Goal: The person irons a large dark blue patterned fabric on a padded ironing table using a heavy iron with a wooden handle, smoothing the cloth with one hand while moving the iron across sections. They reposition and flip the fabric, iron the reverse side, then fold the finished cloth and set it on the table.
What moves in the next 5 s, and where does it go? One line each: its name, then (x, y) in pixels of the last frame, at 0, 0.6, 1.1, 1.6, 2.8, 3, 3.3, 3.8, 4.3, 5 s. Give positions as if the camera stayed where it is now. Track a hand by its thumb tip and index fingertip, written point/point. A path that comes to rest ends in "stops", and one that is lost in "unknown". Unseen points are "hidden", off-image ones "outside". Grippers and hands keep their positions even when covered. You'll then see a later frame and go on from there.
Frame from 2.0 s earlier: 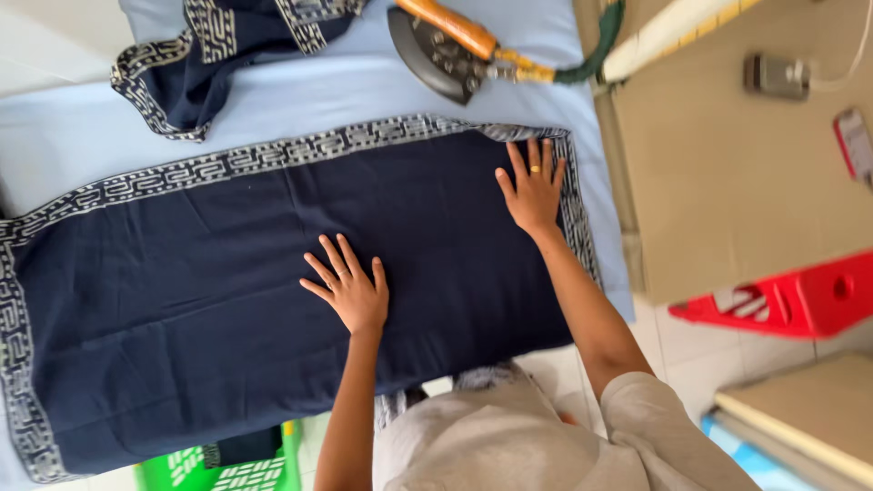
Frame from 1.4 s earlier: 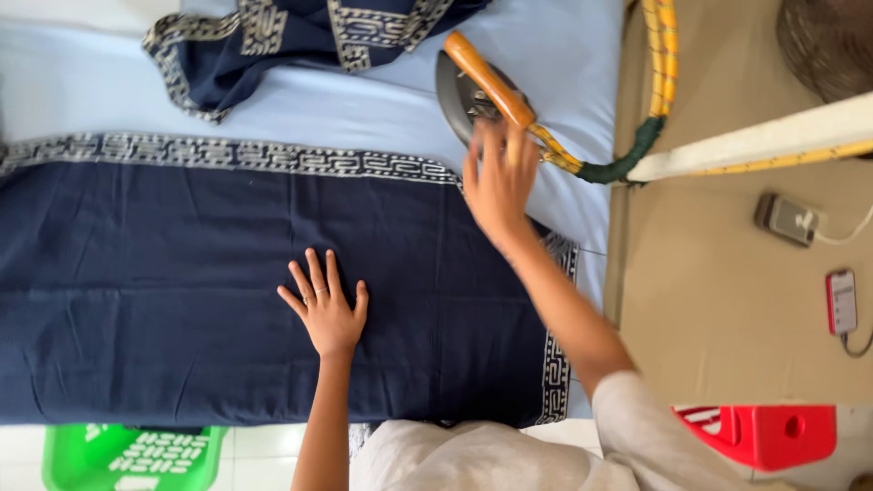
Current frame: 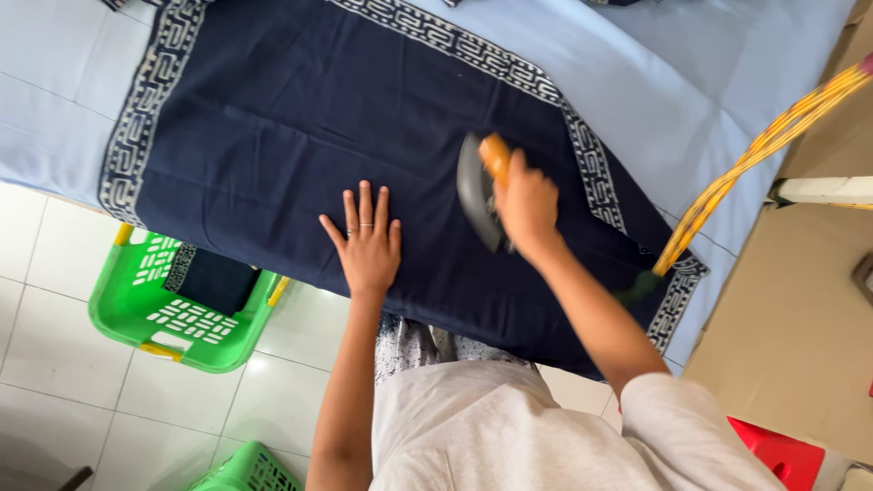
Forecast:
heavy iron with wooden handle: (494, 191) (518, 125) (499, 298) (584, 176) (558, 292) (615, 261) (682, 201) (634, 229) (628, 266) (624, 242)
left hand: (396, 219)/(381, 187) (397, 223)/(383, 189) (462, 195)/(462, 164) (477, 207)/(490, 174) (501, 197)/(509, 166) (505, 204)/(513, 171) (502, 207)/(507, 174) (504, 202)/(511, 168) (499, 204)/(507, 171) (512, 207)/(517, 164)
right hand: (499, 179)/(519, 150) (522, 98)/(545, 78) (495, 300)/(517, 278) (598, 161)/(622, 152) (567, 287)/(590, 275) (629, 250)/(656, 246) (703, 186)/(728, 183) (649, 217)/(667, 214) (647, 256)/(663, 255) (636, 231)/(646, 217)

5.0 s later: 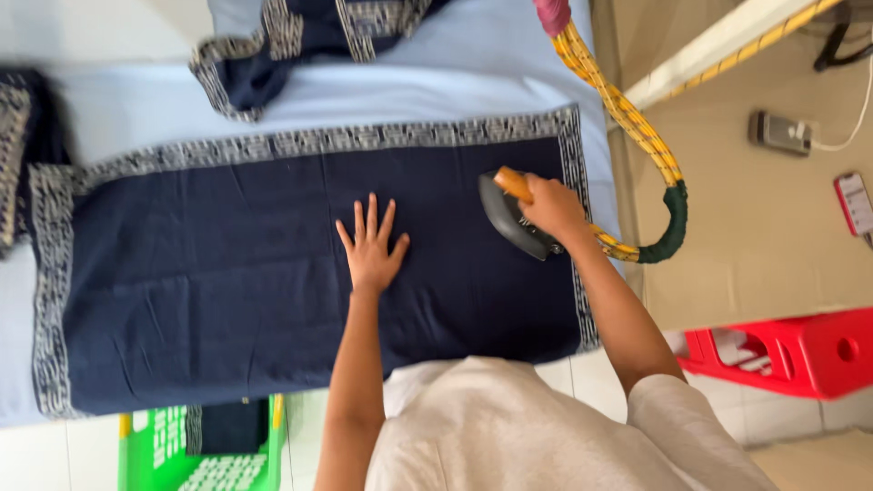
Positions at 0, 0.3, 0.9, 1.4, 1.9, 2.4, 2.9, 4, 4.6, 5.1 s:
heavy iron with wooden handle: (521, 214) (516, 281) (354, 330) (259, 335) (474, 319) (590, 287) (400, 309) (263, 236) (230, 308) (182, 179)
left hand: (408, 235)/(391, 199) (391, 256)/(382, 227) (267, 334)/(248, 309) (191, 359)/(174, 334) (312, 296)/(277, 276) (365, 294)/(347, 269) (260, 323)/(233, 303) (210, 311)/(181, 288) (151, 323)/(136, 302) (153, 324)/(135, 301)
right hand: (522, 200)/(525, 184) (520, 291)/(508, 266) (364, 337)/(347, 314) (260, 338)/(255, 319) (477, 318)/(480, 291) (594, 282)/(599, 263) (411, 310)/(398, 290) (272, 225)/(275, 208) (246, 291)/(245, 265) (182, 148)/(183, 136)

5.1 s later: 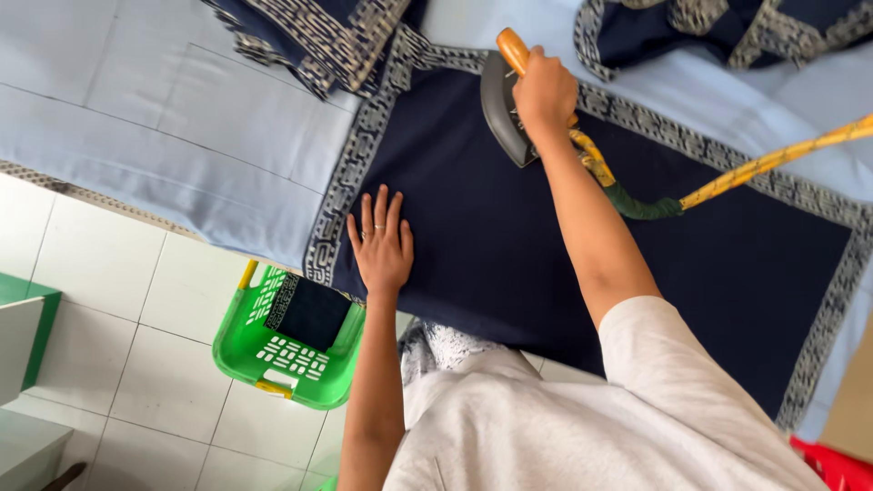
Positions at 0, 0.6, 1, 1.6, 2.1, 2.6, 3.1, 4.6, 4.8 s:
heavy iron with wooden handle: (518, 102) (451, 187) (446, 226) (446, 226) (446, 226) (446, 226) (446, 226) (425, 50) (425, 60)
stack of folded dark blue patterned cloths: (325, 35) (325, 35) (325, 35) outside outside hidden hidden outside outside
left hand: (404, 220)/(396, 192) (362, 232)/(360, 210) (340, 223)/(339, 209) (342, 230)/(341, 214) (333, 224)/(334, 212) (321, 225)/(321, 213) (317, 229)/(320, 217) (326, 218)/(324, 211) (325, 216)/(323, 209)
right hand: (523, 70)/(532, 58) (451, 189)/(451, 178) (397, 135)/(412, 125) outside outside unknown

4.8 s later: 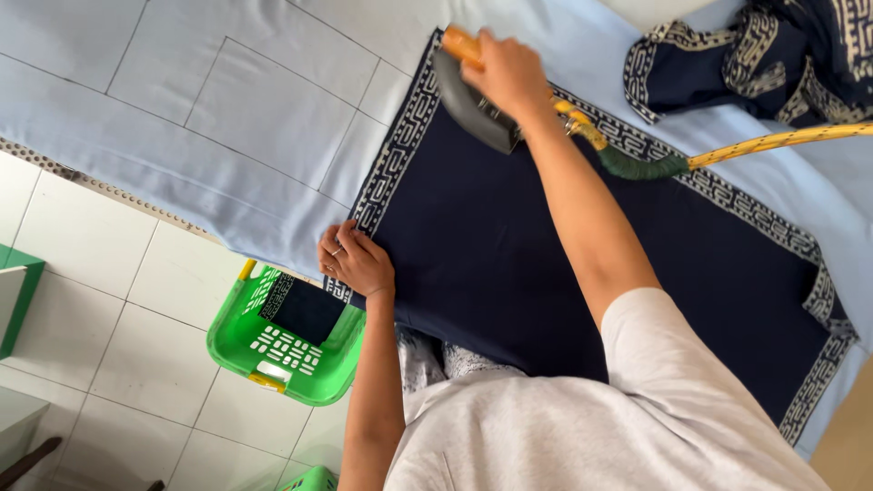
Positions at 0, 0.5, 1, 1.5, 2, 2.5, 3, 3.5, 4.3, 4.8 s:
heavy iron with wooden handle: (480, 89) (426, 265) (556, 328) (546, 316) (419, 252) (581, 341) (605, 390) (637, 397) (762, 363) (802, 267)
left hand: (354, 230)/(353, 223) (311, 246)/(310, 235) (450, 253)/(446, 219) (329, 240)/(325, 200) (315, 249)/(297, 207) (490, 276)/(494, 240) (483, 276)/(489, 242) (548, 299)/(555, 266) (666, 318)/(685, 296) (704, 280)/(726, 260)
right hand: (452, 62)/(473, 36) (401, 275)/(411, 244) (560, 316)/(586, 311) (542, 318)/(553, 296) (401, 248)/(408, 224) (593, 334)/(617, 327) (616, 395)/(635, 379) (651, 405)/(672, 396) (769, 361)/(788, 356) (822, 253)/(832, 248)

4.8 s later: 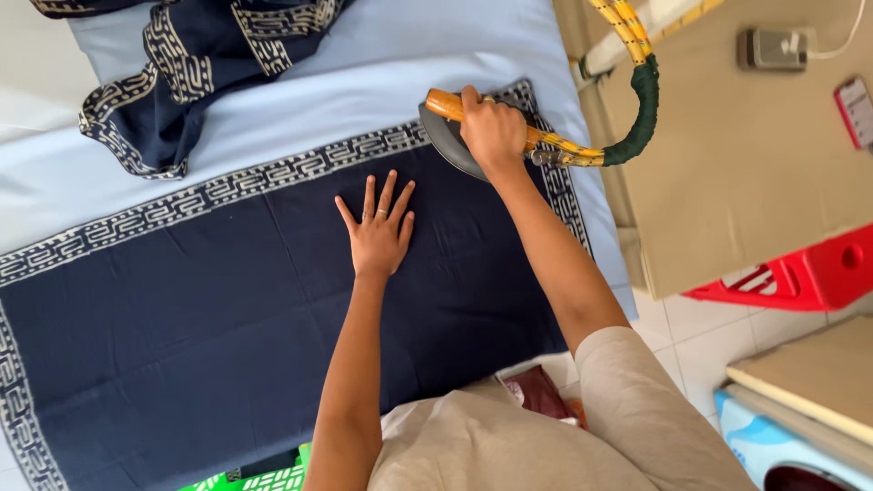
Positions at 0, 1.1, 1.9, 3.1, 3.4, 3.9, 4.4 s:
large dark blue cloth with patterned border: (293, 293) (293, 293) (236, 338) (508, 336) (481, 394) (301, 395) (316, 379)
heavy iron with wooden handle: (471, 134) (448, 42) hidden hidden hidden hidden hidden
left hand: (411, 216)/(411, 184) (390, 235)/(386, 202) (384, 329)/(395, 305) outside outside outside outside
right hand: (474, 106)/(474, 96) (539, 163)/(562, 140) (382, 359)/(391, 342) (743, 336)/(746, 311) (548, 433)/(527, 406) (306, 472)/(283, 476) (290, 450)/(285, 434)

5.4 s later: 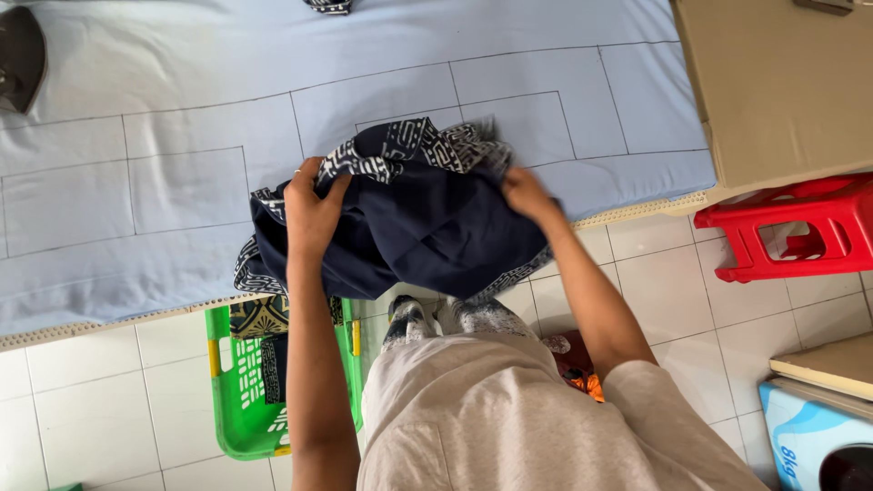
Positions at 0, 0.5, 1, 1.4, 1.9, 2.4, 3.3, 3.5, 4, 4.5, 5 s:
large dark blue cloth with patterned border: (402, 218) (403, 235) (443, 186) (478, 209) (414, 177) (413, 164) (448, 158) (448, 157) (433, 125) (437, 124) (444, 121)
left hand: (347, 172)/(329, 169) (332, 209)/(317, 192) (337, 173)/(324, 171) (379, 243)/(373, 249) (205, 161)/(218, 171) (219, 146)/(182, 139) (183, 121)/(162, 125) (171, 115)/(159, 116) (159, 55)/(141, 63) (211, 81)/(136, 53) (517, 119)/(522, 90)
right hand: (497, 182)/(499, 182) (555, 194)/(544, 186) (595, 110)/(602, 96) (577, 94)/(574, 86) (594, 80)/(614, 58) (680, 54)/(682, 48) (697, 23)/(701, 24) (668, 21)/(677, 18) outside outside (643, 125)/(663, 107)

